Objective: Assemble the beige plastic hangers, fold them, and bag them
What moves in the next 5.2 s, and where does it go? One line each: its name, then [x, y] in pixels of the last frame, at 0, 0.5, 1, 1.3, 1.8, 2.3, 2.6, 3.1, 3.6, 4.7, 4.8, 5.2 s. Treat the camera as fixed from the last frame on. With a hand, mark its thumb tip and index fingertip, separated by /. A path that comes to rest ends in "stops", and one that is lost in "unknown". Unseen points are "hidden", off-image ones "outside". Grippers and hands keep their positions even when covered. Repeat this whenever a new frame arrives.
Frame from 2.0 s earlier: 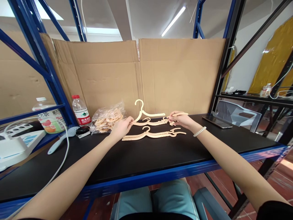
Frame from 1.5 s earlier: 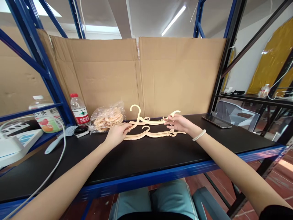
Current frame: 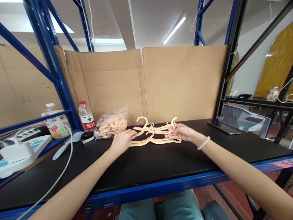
beige hanger body with hook: [147, 129] [148, 128] [147, 127] [145, 124] [146, 126] [150, 132] [151, 136] [152, 140] stops
beige hanger folding arm: [173, 122] [174, 121] [177, 120] [177, 119] [178, 126] [182, 137] [183, 140] [186, 141] [184, 139] [183, 138] stops
left hand: [131, 136]/[136, 136] [131, 136]/[136, 136] [132, 138]/[137, 139] [130, 137]/[134, 137] [128, 136]/[132, 136] [130, 141]/[131, 143] [131, 146]/[132, 146] [130, 148]/[131, 150] [131, 145]/[132, 147] [134, 140]/[134, 141] [134, 140]/[134, 140] [139, 146]/[142, 136]
right hand: [168, 131]/[173, 130] [167, 131]/[172, 129] [169, 125]/[171, 125] [175, 119]/[174, 118] [176, 131]/[175, 128] [181, 141]/[182, 138] [184, 145]/[184, 141] [186, 146]/[187, 143] [186, 144]/[186, 141] [183, 124]/[187, 126] [185, 124]/[188, 126] [177, 132]/[174, 133]

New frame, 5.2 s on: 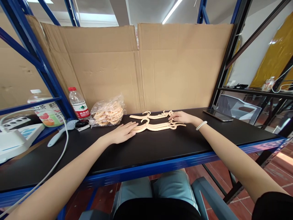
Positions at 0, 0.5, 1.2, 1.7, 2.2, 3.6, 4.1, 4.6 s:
left hand: [135, 133]/[138, 124] [134, 133]/[138, 127] [134, 132]/[137, 126] [134, 132]/[137, 126] [133, 132]/[137, 126] [133, 130]/[136, 123] [130, 122]/[134, 119] [136, 119]/[138, 119]
right hand: [173, 120]/[169, 121] [176, 121]/[172, 123] [179, 116]/[175, 118] [183, 113]/[181, 116] [187, 114]/[180, 112] [184, 113]/[179, 112] [174, 118]/[175, 118] [180, 117]/[178, 116]

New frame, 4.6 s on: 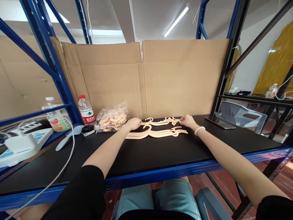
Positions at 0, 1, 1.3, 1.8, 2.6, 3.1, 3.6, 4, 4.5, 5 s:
beige hanger body with hook: [151, 123] [150, 120] [149, 116] [149, 114] [149, 119] [149, 121] [149, 121] [150, 120] [149, 118] [146, 117]
beige hanger folding arm: [179, 120] [179, 114] [176, 111] [175, 110] [174, 116] [173, 118] [173, 116] [175, 115] [177, 113] [178, 113]
left hand: [139, 125]/[141, 125] [140, 121]/[141, 123] [139, 118]/[140, 120] [139, 121]/[141, 121] [140, 125]/[142, 125] [140, 126]/[143, 126] [140, 126]/[143, 126] [141, 126]/[144, 126] [141, 127]/[145, 127] [139, 125]/[140, 123]
right hand: [182, 124]/[180, 122] [184, 116]/[182, 116] [177, 117]/[179, 116] [171, 118]/[172, 115] [169, 120]/[170, 121] [168, 123]/[169, 122] [168, 123]/[171, 122] [168, 123]/[172, 121] [169, 117]/[173, 118] [177, 112]/[176, 112]

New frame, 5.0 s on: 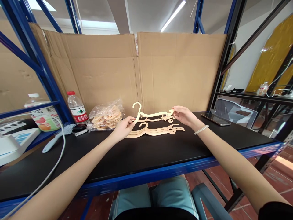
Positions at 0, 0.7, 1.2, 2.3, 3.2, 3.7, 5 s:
beige hanger body with hook: [142, 114] [146, 132] [147, 130] [146, 133] stops
beige hanger folding arm: [175, 111] [178, 131] stops
left hand: [135, 123]/[136, 121] [129, 140]/[130, 140] [130, 136]/[131, 137] stops
right hand: [174, 109]/[173, 109] [179, 134]/[178, 132] [177, 132]/[179, 130] [181, 123]/[180, 124] [190, 121]/[185, 121] [192, 122]/[185, 123] [190, 119]/[183, 119]

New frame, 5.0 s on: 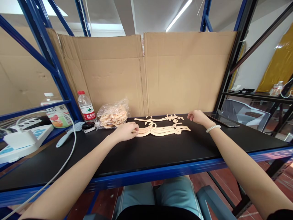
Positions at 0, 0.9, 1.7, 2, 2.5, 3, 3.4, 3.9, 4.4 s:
beige hanger body with hook: [152, 120] [152, 120] [151, 120] [151, 119] [150, 110] [148, 115] [149, 118] stops
beige hanger folding arm: [179, 118] [179, 118] [174, 115] [175, 109] [182, 107] [183, 113] [180, 112] [178, 116] [177, 116]
left hand: [136, 132]/[136, 133] [135, 123]/[137, 121] [143, 122]/[146, 121] [142, 120]/[144, 121] [139, 111]/[142, 113] [139, 122]/[141, 121] [142, 125]/[143, 124] stops
right hand: [196, 119]/[188, 119] [181, 117]/[179, 118] [170, 120]/[173, 118] [171, 113]/[175, 113] [175, 112]/[176, 110] [173, 118]/[174, 116] [174, 118]/[178, 118] [174, 120]/[176, 119] [173, 123]/[174, 120]

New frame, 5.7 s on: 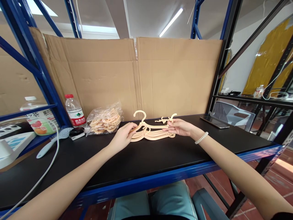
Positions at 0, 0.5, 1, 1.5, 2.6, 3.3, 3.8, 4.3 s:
beige hanger body with hook: [144, 124] [145, 125] [145, 125] [144, 120] [148, 134] stops
beige hanger folding arm: [172, 118] [171, 119] [171, 118] [175, 116] [181, 132] stops
left hand: [136, 130]/[138, 130] [136, 131]/[138, 130] [135, 131]/[138, 131] [135, 129]/[139, 127] [135, 142]/[136, 143] [134, 140]/[134, 142] [133, 141]/[136, 140] [133, 141]/[137, 137]
right hand: [167, 124]/[170, 125] [166, 126]/[171, 126] [167, 127]/[171, 125] [166, 123]/[171, 122] [181, 137]/[182, 134] [180, 135]/[182, 133] stops

